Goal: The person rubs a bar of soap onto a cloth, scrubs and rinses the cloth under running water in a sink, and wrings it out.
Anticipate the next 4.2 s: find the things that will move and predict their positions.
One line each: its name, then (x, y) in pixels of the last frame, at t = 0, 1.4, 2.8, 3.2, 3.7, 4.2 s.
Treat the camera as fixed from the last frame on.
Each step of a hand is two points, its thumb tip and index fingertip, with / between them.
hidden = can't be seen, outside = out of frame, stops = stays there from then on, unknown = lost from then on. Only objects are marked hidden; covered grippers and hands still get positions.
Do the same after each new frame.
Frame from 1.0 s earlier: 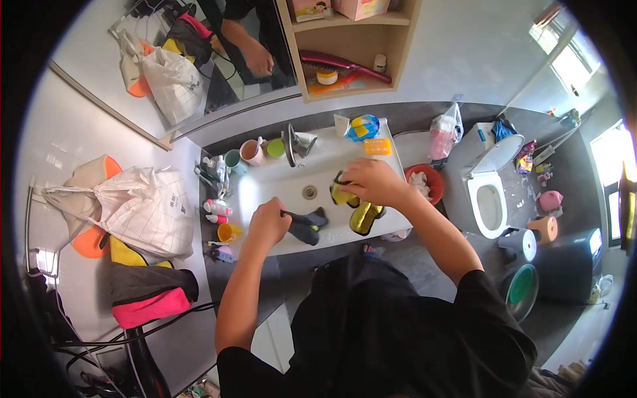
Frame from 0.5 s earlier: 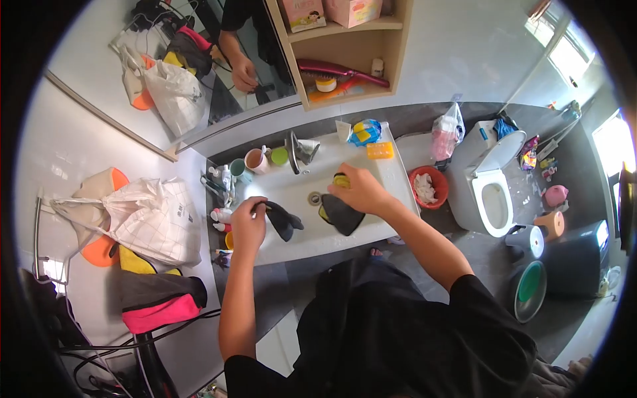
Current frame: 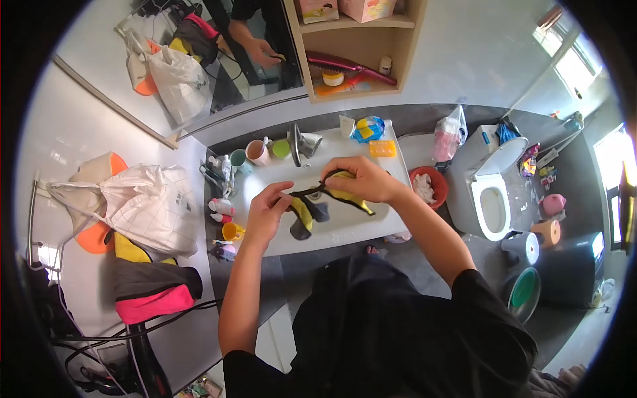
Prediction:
yellow and gray cloth: (318, 199) (292, 210) (292, 224) (297, 211) (279, 235) (271, 244)
left hand: (289, 198)/(291, 186) (257, 201)/(262, 198) (254, 206)/(259, 204) (239, 210)/(243, 206) (241, 209)/(245, 206) (222, 220)/(227, 219)
right hand: (329, 186)/(326, 181) (303, 243)/(295, 223) (319, 223)/(309, 222) (321, 196)/(315, 187) (296, 232)/(285, 224) (304, 247)/(292, 240)

